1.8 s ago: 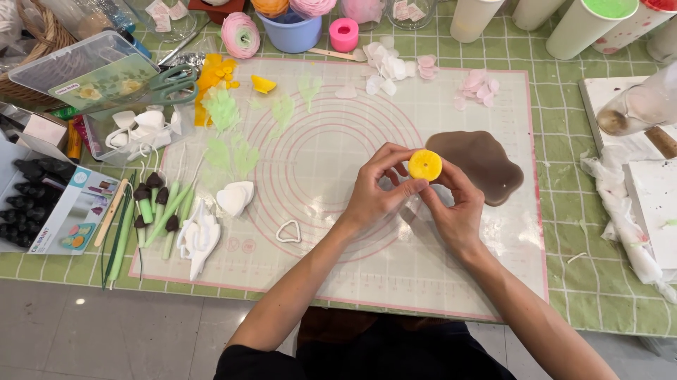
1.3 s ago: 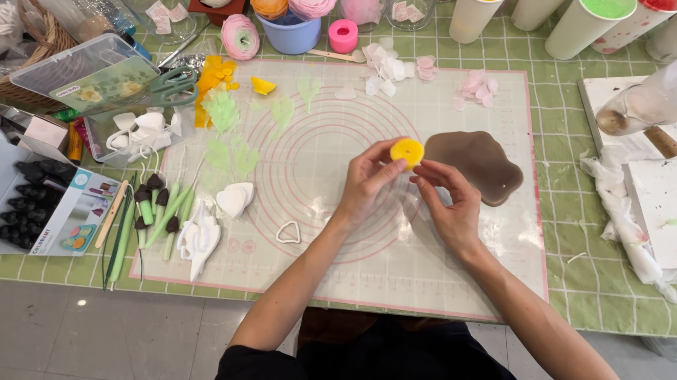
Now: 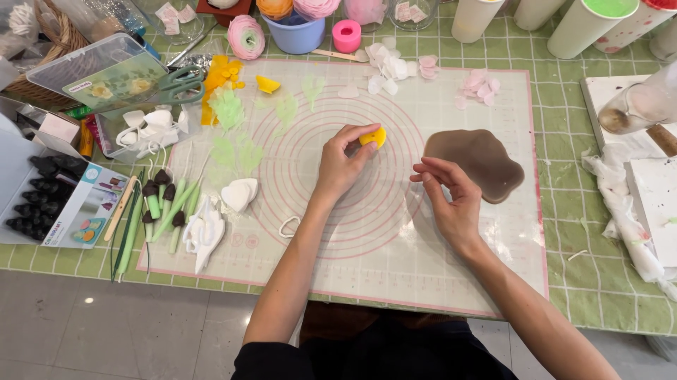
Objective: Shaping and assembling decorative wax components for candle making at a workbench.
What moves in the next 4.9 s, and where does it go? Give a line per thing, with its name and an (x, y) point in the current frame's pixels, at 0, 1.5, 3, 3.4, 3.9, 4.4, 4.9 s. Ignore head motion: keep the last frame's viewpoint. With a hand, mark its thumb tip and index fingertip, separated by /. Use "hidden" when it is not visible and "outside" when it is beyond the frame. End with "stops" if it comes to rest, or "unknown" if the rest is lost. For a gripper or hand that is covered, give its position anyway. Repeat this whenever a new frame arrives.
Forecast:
yellow wax cup on metal tip: (373, 137) (372, 134) (374, 136) (374, 135) (406, 154) (419, 169) (422, 172)
left hand: (374, 146)/(378, 125) (377, 146)/(373, 117) (378, 147)/(374, 118) (379, 146)/(371, 116) (409, 171)/(400, 140) (422, 192)/(420, 152) (426, 195)/(423, 157)
right hand: (425, 176)/(423, 160) (425, 176)/(421, 161) (427, 176)/(421, 162) (425, 177)/(420, 163) (412, 186)/(425, 148) (412, 190)/(429, 147) (416, 189)/(430, 155)

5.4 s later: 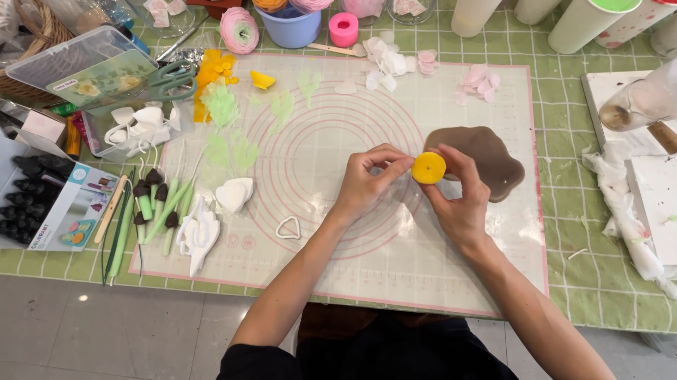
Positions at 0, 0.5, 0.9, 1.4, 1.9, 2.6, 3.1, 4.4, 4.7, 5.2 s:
yellow wax cup on metal tip: (428, 168) (419, 174) (419, 175) (421, 172) (422, 173) (379, 155) (370, 146) (375, 150) stops
small glass pot with wooden handle: (625, 110) (625, 110) (625, 110) (625, 110) (625, 110) (625, 110) (625, 110) (623, 105) (636, 99) (628, 108)
left hand: (407, 164)/(412, 164) (406, 169)/(407, 174) (406, 168)/(406, 175) (406, 165)/(408, 170) (406, 167)/(407, 172) (405, 157)/(397, 147) (394, 154)/(387, 131) (381, 138)/(381, 127) (391, 137)/(394, 127) (394, 131)/(395, 120)
right hand: (419, 177)/(443, 149) (414, 187)/(423, 155) (415, 186)/(424, 154) (414, 182)/(426, 150) (414, 188)/(424, 155) (418, 181)/(439, 137) outside (672, 143)/outside (674, 136)/(675, 141) (665, 143)/outside

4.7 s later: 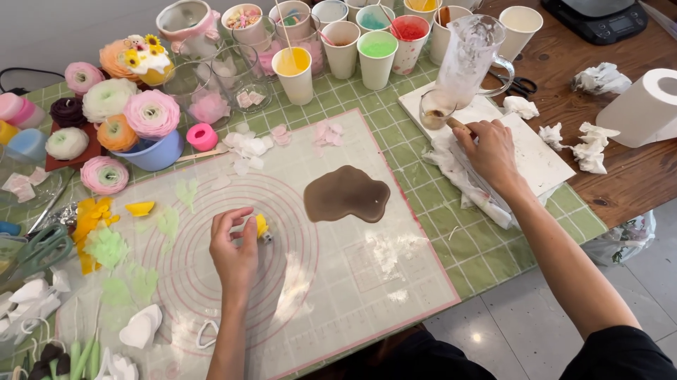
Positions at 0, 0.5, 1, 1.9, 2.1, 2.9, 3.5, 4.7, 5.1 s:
white petal-shaped outline cutter: (207, 334) (207, 334) (207, 334) (207, 334) (207, 334) (182, 301) stops
left hand: (252, 219)/(251, 210) (248, 215)/(246, 206) (172, 230)/(167, 220) (179, 315)/(172, 305) (169, 334)/(160, 319) (176, 335)/(169, 304) (289, 212)/(284, 193) (309, 195)/(285, 179) (302, 190)/(275, 181)
right hand: (456, 130)/(462, 132) (451, 138)/(463, 126) (407, 176)/(408, 169) (401, 215)/(398, 206) (394, 223)/(388, 213) (372, 265)/(364, 254) (370, 267)/(364, 258) stops

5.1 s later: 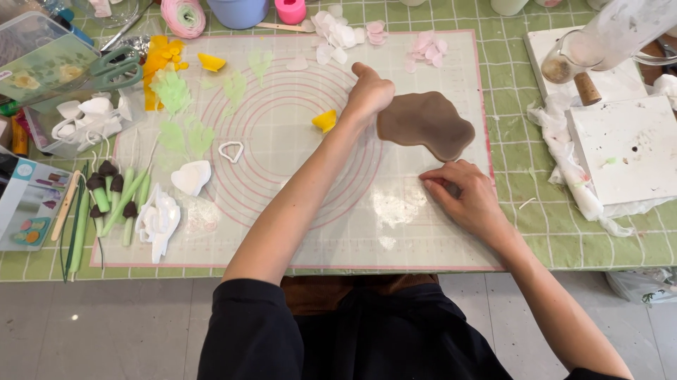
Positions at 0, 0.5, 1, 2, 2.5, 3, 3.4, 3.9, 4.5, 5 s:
thin dark floral wire: (100, 245) (100, 245) (100, 245) hidden hidden (108, 245) (106, 250) (25, 252) (404, 180) (398, 198)
left hand: (383, 88)/(355, 69) (389, 94)/(364, 69) (385, 94)/(369, 69) (393, 95)/(364, 63) (137, 150)/(115, 149) (102, 243)/(89, 246) (93, 262)/(89, 258) outside (403, 204)/(403, 183) (400, 200)/(398, 194)
right hand: (429, 184)/(426, 178) (429, 185)/(426, 179) (428, 185)/(425, 180) (427, 189)/(426, 183) (433, 193)/(430, 181) (433, 191)/(432, 180) (428, 196)/(426, 183) (426, 197)/(425, 184) (445, 153)/(429, 166) (428, 186)/(419, 187)

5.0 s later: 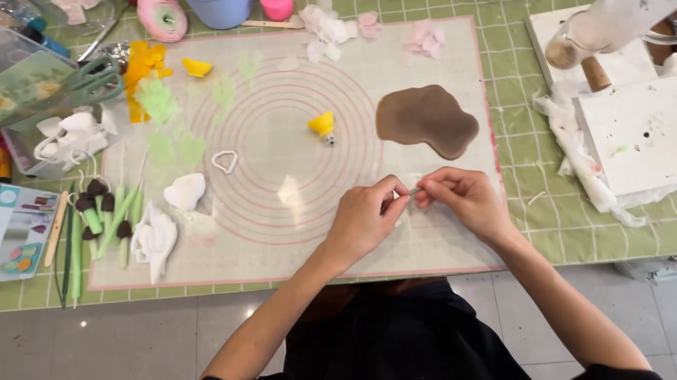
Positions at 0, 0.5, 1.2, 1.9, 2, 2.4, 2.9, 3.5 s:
thin dark floral wire: (402, 196) (361, 173) (357, 179) (358, 182) (358, 181) (355, 183) stops
left hand: (405, 200)/(402, 194) (367, 167)/(362, 170) (369, 158)/(367, 163) (370, 158)/(368, 162) (371, 157)/(368, 162) (369, 160)/(366, 163) (369, 161)/(366, 165) (365, 152)/(363, 156)
right hand: (432, 182)/(423, 183) (420, 192)/(411, 183) (421, 195)/(411, 187) (420, 195)/(411, 188) (421, 194)/(411, 188) (417, 197)/(408, 188) (378, 197)/(376, 169) (377, 197)/(374, 169)

